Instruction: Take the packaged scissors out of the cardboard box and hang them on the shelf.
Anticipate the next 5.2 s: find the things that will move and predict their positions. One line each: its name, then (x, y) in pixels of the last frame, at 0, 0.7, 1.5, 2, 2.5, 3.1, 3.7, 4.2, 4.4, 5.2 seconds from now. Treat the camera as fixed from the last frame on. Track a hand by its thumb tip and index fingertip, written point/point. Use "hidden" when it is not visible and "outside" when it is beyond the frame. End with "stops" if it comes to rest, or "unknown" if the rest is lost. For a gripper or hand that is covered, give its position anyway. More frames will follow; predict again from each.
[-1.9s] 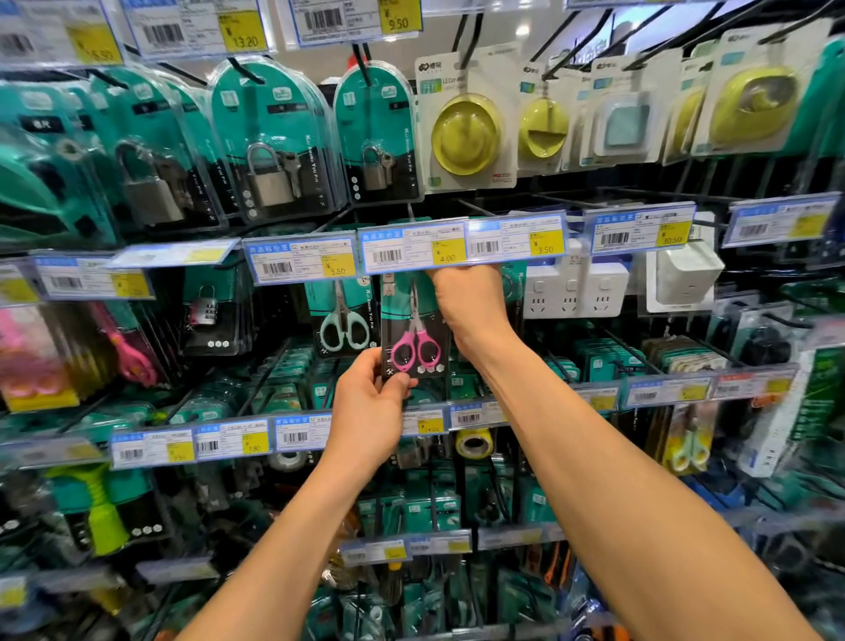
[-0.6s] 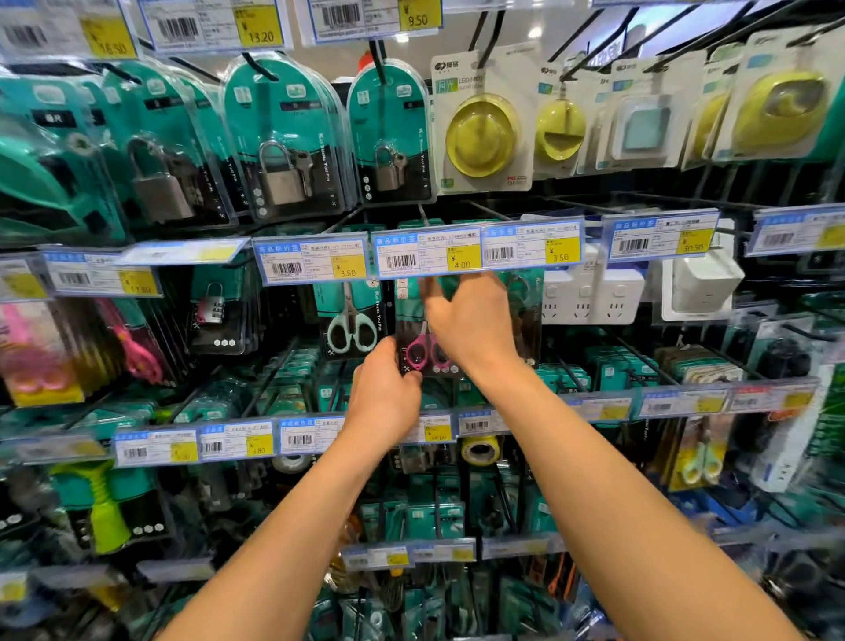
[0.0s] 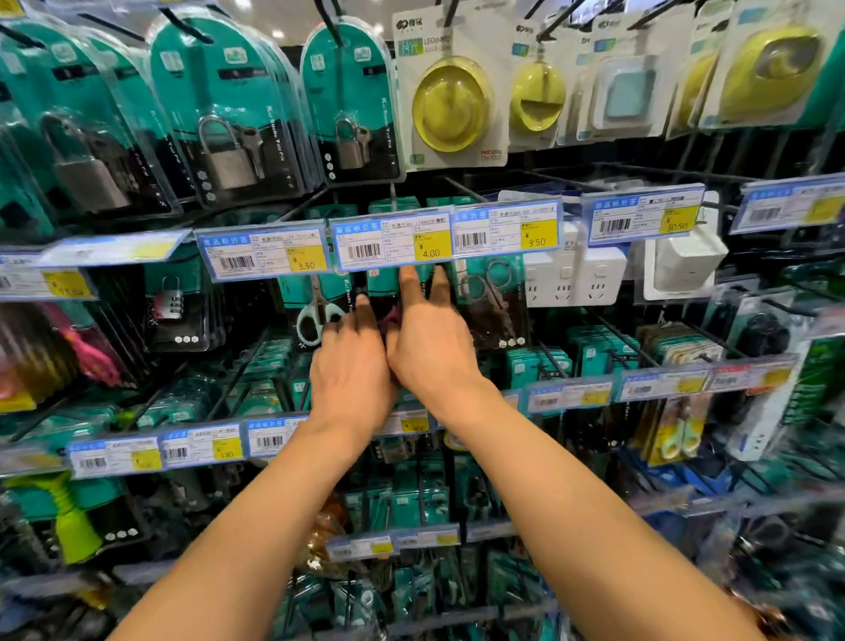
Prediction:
left hand: (387, 362)/(355, 297) (445, 554)/(433, 475) outside outside outside outside outside outside outside outside
right hand: (397, 322)/(408, 260) (450, 522)/(461, 454) outside outside outside outside outside outside outside outside

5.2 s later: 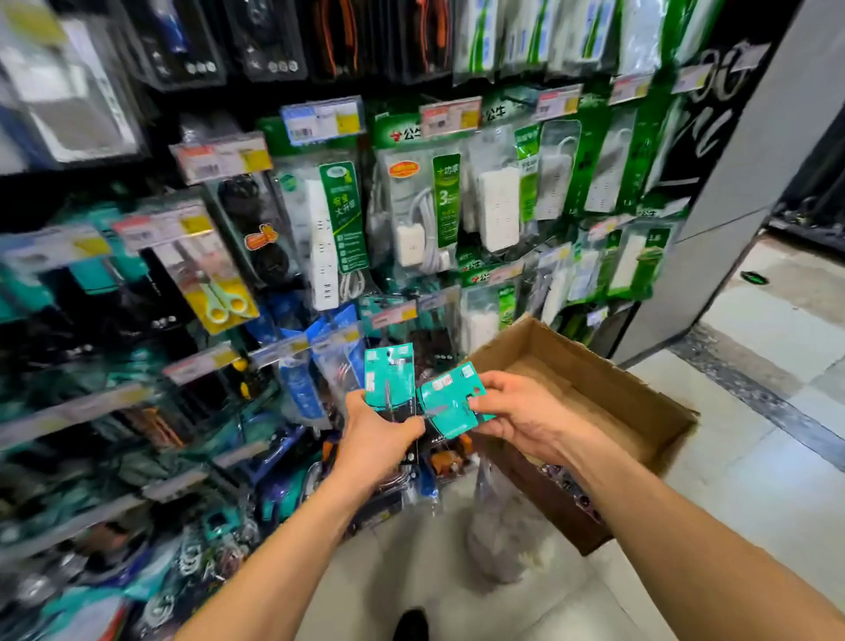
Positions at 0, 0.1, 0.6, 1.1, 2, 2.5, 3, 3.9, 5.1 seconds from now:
blue scissors in teal pack: (446, 407) (413, 414) (227, 446) outside outside outside outside outside outside
pink scissors in teal pack: (391, 390) (350, 401) (159, 502) outside outside outside outside outside outside
left hand: (420, 422)/(379, 399) (385, 430)/(340, 412) (212, 536)/(143, 498) outside outside outside outside outside outside
right hand: (469, 409)/(465, 393) (434, 412)/(432, 402) (233, 408)/(234, 414) outside outside outside outside outside outside

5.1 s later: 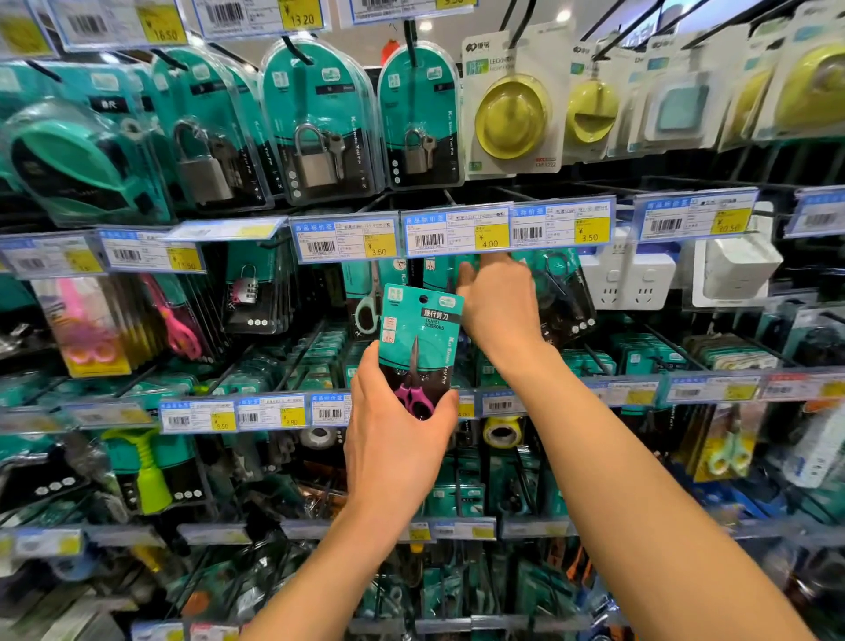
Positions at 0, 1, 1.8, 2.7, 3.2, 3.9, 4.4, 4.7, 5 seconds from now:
pink scissors in teal pack: (417, 352) (462, 309) (461, 308) (453, 307) (450, 307) (444, 274) (455, 292) stops
left hand: (458, 390)/(379, 335) (439, 351)/(430, 317) (439, 350)/(449, 321) (437, 344)/(427, 304) (427, 337)/(421, 301) (444, 307)/(439, 321) (443, 391)/(418, 341) (485, 453)/(465, 388) (590, 574)/(565, 485)
right hand: (472, 263)/(476, 266) (461, 246)/(464, 261) (466, 240)/(465, 243) (466, 250)/(467, 269) (460, 248)/(455, 271) (435, 294)/(461, 250) (461, 401)/(454, 341) (496, 449)/(483, 378) (608, 563)/(599, 477)

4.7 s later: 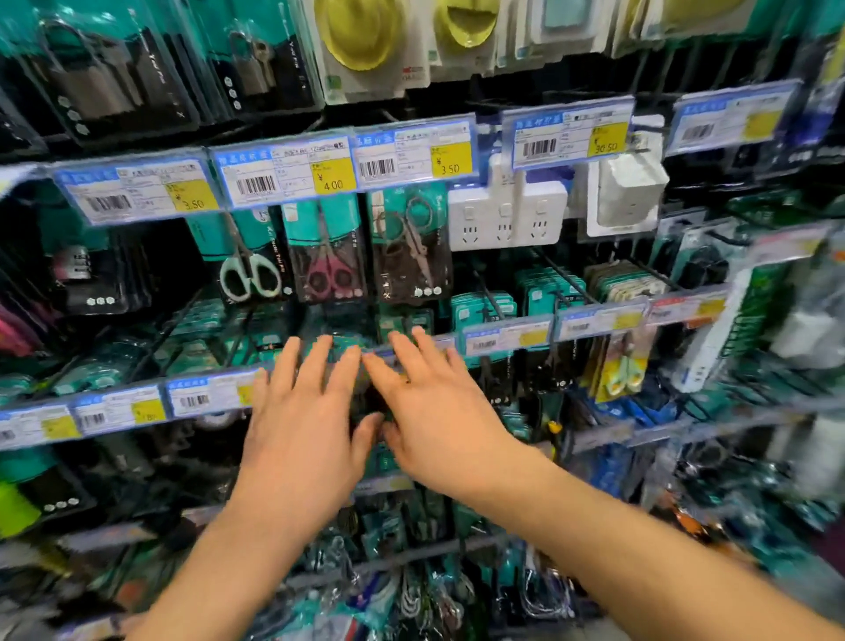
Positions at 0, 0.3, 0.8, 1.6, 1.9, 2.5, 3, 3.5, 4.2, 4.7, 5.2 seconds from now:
pink scissors in teal pack: hidden hidden hidden outside outside outside outside outside outside outside (801, 534)
pink scissors in teal pack: hidden hidden hidden outside outside outside outside outside outside (803, 501) (677, 546)
left hand: (375, 422)/(351, 354) (482, 526)/(459, 442) outside/(733, 628) outside outside outside outside outside outside (801, 534)/(796, 509) (686, 605)/(676, 570)
right hand: (386, 416)/(368, 341) (499, 512)/(491, 429) outside outside outside outside outside outside outside outside (786, 467)/(809, 468)

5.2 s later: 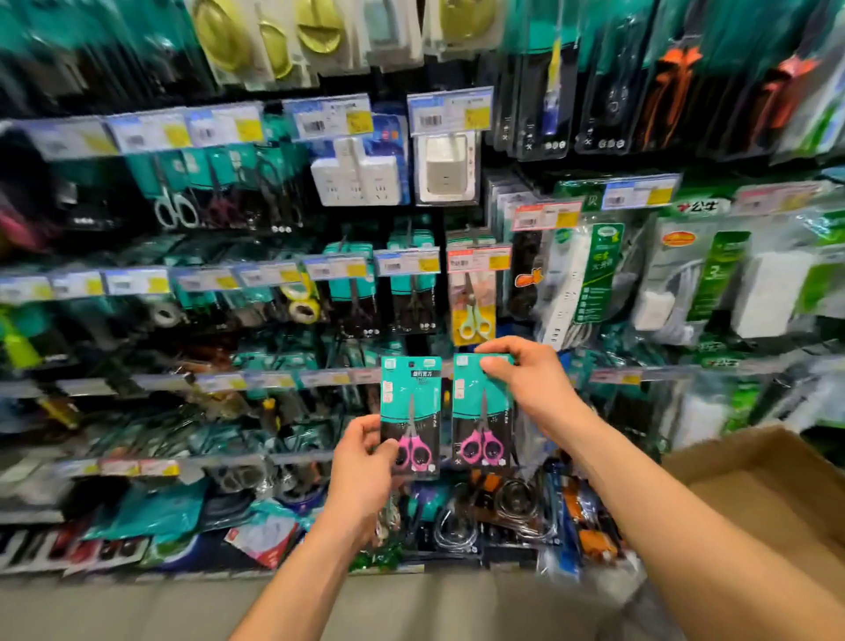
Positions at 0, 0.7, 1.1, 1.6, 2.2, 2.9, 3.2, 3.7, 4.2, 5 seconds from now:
pink scissors in teal pack: (482, 410) (236, 352) (172, 321) (180, 215) (192, 204) (192, 196) (199, 192) (185, 174) (173, 170) hidden
pink scissors in teal pack: (411, 415) (182, 380) (114, 352) (131, 308) (176, 293) (175, 292) (173, 278) (176, 247) (184, 249) (192, 212)
left hand: (391, 443)/(392, 422) (154, 411)/(154, 392) (86, 376)/(84, 357) (107, 329)/(105, 312) (152, 314)/(151, 297) (152, 313)/(153, 297) (151, 299)/(151, 281) (158, 267)/(155, 249) (170, 265)/(174, 253) (176, 221)/(183, 221)
right hand: (482, 365)/(475, 358) (230, 304)/(218, 296) (163, 272)/(158, 261) (175, 172)/(182, 157) (193, 159)/(183, 145) (216, 150)/(217, 167) (231, 190)/(217, 183) (207, 187)/(201, 157) (179, 203)/(177, 198) (190, 154)/(182, 155)

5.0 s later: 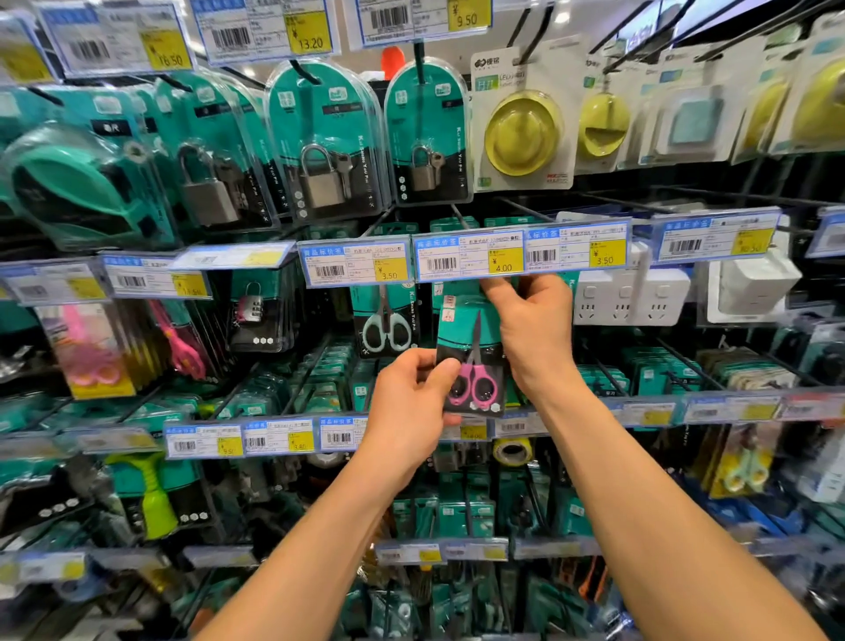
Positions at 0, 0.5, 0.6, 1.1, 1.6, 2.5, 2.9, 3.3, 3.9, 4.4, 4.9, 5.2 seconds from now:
pink scissors in teal pack: (471, 346) (465, 329) (467, 328) (464, 327) (452, 309) (461, 319) (461, 319) (461, 319) hidden hidden hidden hidden
left hand: (449, 359)/(451, 357) (444, 342)/(448, 341) (445, 339)/(449, 339) (443, 338)/(445, 335) (438, 334)/(437, 325) (449, 399)/(422, 349) (501, 605)/(492, 528) outside outside outside outside outside
right hand: (482, 275)/(474, 277) (478, 274)/(476, 273) (484, 277)/(480, 280) (486, 294)/(493, 319) (464, 306)/(477, 287) (466, 422)/(483, 357) (527, 609)/(536, 525) outside outside outside outside outside

